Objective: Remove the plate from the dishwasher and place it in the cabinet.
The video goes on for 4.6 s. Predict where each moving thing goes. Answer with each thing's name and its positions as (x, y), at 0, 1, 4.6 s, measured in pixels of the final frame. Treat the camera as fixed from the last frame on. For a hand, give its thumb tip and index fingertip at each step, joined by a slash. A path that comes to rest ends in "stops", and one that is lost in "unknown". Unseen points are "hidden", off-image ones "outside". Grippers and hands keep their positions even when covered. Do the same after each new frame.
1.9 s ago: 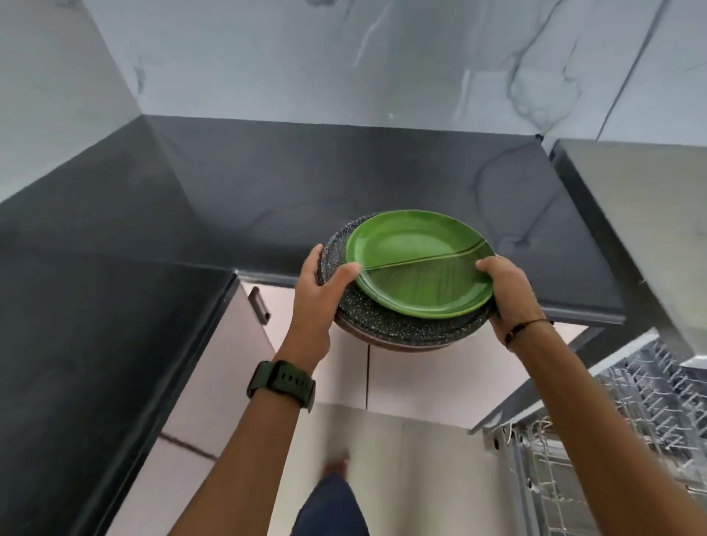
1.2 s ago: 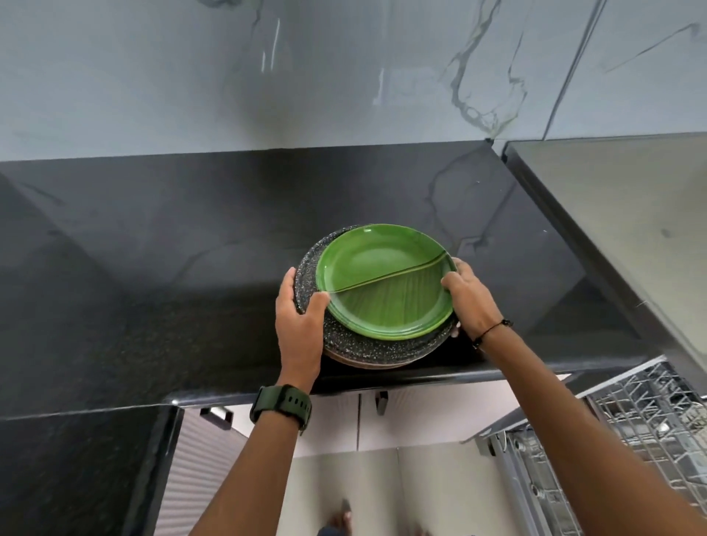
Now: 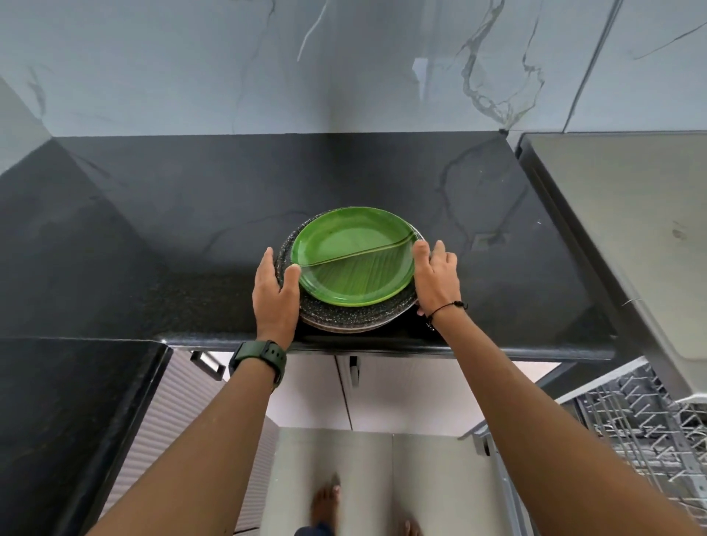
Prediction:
left hand: (294, 266)/(270, 245) (336, 409)/(339, 382) (332, 409)/(314, 389)
right hand: (417, 238)/(439, 238) (370, 409)/(367, 392) (386, 423)/(359, 446)

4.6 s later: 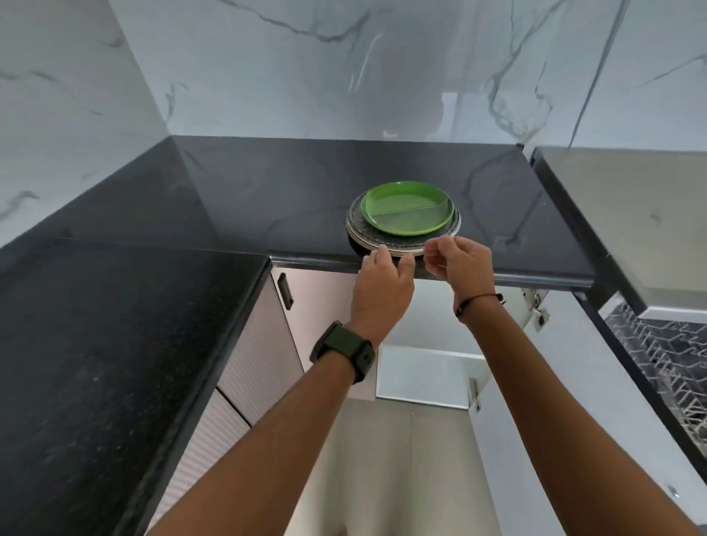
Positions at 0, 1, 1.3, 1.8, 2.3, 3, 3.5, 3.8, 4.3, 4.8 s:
green leaf-pattern plate: (407, 208) (405, 207) (412, 206) (413, 232) (424, 346) (434, 397) (450, 350) (431, 332) (403, 344) (409, 333)
dark speckled plate: (403, 223) (400, 220) (402, 219) (396, 243) (407, 359) (408, 404) (430, 410) (427, 412) stops
brown speckled plate: (402, 233) (400, 230) (400, 229) (388, 253) (400, 369) (405, 411) (425, 416) (423, 417) stops
left hand: (405, 252)/(388, 257) (363, 199)/(345, 213) (366, 189)/(351, 213) (363, 234)/(367, 233) (368, 373)/(378, 355) (387, 423)/(391, 402) (401, 418)/(404, 410) unknown
right hand: (433, 272)/(418, 277) (429, 203)/(453, 217) (433, 218)/(447, 220) (441, 251)/(446, 246) (453, 354)/(455, 342) (466, 386)/(458, 382) (454, 341)/(462, 334) (446, 327)/(440, 325) (416, 343)/(405, 334) (405, 344)/(402, 323)

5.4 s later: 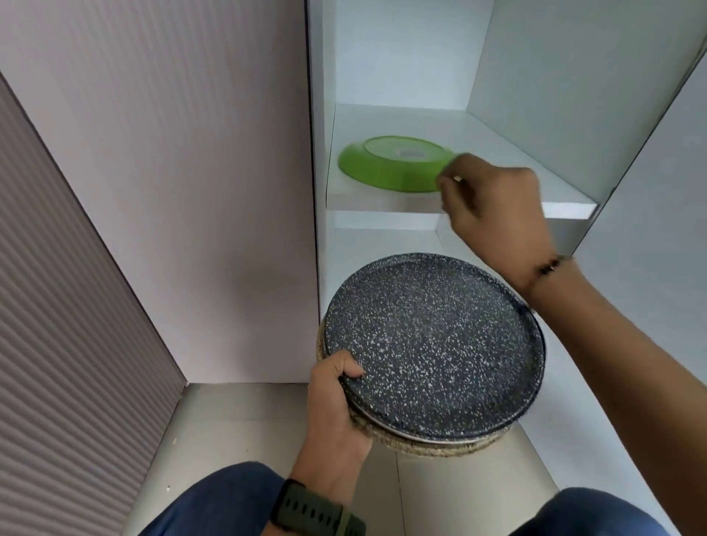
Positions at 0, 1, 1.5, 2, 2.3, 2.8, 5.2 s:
dark speckled plate: (434, 346) (466, 351) (495, 325) (554, 14) (481, 112) (504, 156) (584, 79)
off-white speckled plate: hidden (436, 360) (430, 378) (449, 360) (465, 365) (483, 361) outside
off-white speckled plate: hidden hidden hidden (451, 371) (464, 372) (481, 369) (508, 218)
brown speckled plate: (424, 365) (423, 370) (419, 385) (436, 380) (449, 382) (467, 378) (498, 238)
left hand: (370, 367)/(379, 335) (369, 337)/(379, 326) (373, 349)/(384, 341) (373, 347)/(382, 332) (385, 345)/(395, 331) (400, 346)/(410, 333) (404, 207)/(415, 191)
right hand: (446, 176)/(440, 172) (515, 268)/(508, 269) (502, 219)/(506, 240) outside (525, 125)/(482, 117) (475, 185)/(463, 152) outside

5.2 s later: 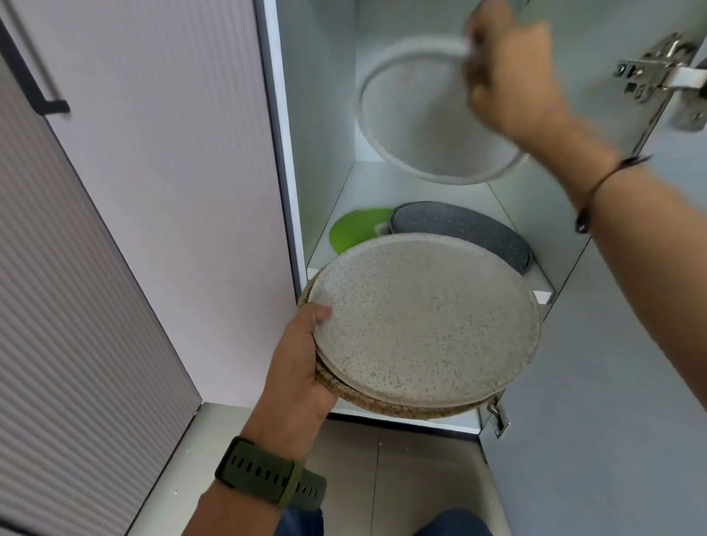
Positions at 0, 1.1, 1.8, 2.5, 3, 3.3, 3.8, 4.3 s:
off-white speckled plate: (442, 111) (397, 201) stops
off-white speckled plate: (424, 319) (433, 294) (476, 176) (443, 105) (445, 186) (442, 195) (433, 194) (446, 198)
brown speckled plate: (414, 335) (418, 308) (410, 288) (406, 261) (377, 271) (384, 286) (388, 281) (420, 240)
left hand: (339, 303)/(349, 291) (346, 271)/(359, 264) (324, 250)/(349, 246) (326, 231)/(344, 225) (303, 238)/(327, 228) (309, 248)/(333, 243) (318, 246)/(339, 241) (342, 238)/(357, 232)
right hand: (490, 67)/(486, 45) (426, 212)/(462, 231) (482, 101)/(500, 102) (463, 33)/(446, 32) (462, 192)/(447, 186) (442, 207)/(441, 193) (452, 205)/(450, 199) (480, 200)/(459, 189)

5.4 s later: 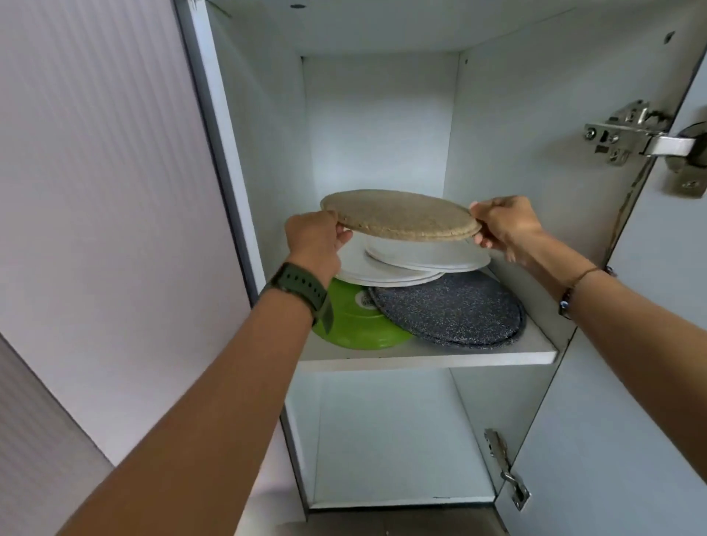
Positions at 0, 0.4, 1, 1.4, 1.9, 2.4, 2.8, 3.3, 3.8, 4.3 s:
off-white speckled plate: (381, 267) (381, 267) (381, 267) (381, 267) (381, 267) (381, 267) (381, 267) (381, 267) (366, 271) (362, 270)
off-white speckled plate: (429, 253) (429, 253) (429, 253) (429, 253) (429, 253) (429, 253) (429, 253) (429, 253) (413, 256) (419, 256)
brown speckled plate: (401, 214) (397, 227) (386, 233) (383, 236) stops
right hand: (469, 208)/(469, 219) (459, 216)/(452, 224) (438, 225)/(438, 229) (430, 225)/(434, 232) (437, 212)/(444, 218) (388, 349)/(383, 307) (422, 332)/(403, 310) (460, 324)/(442, 307) (443, 266)/(438, 254) (455, 277)/(444, 251)

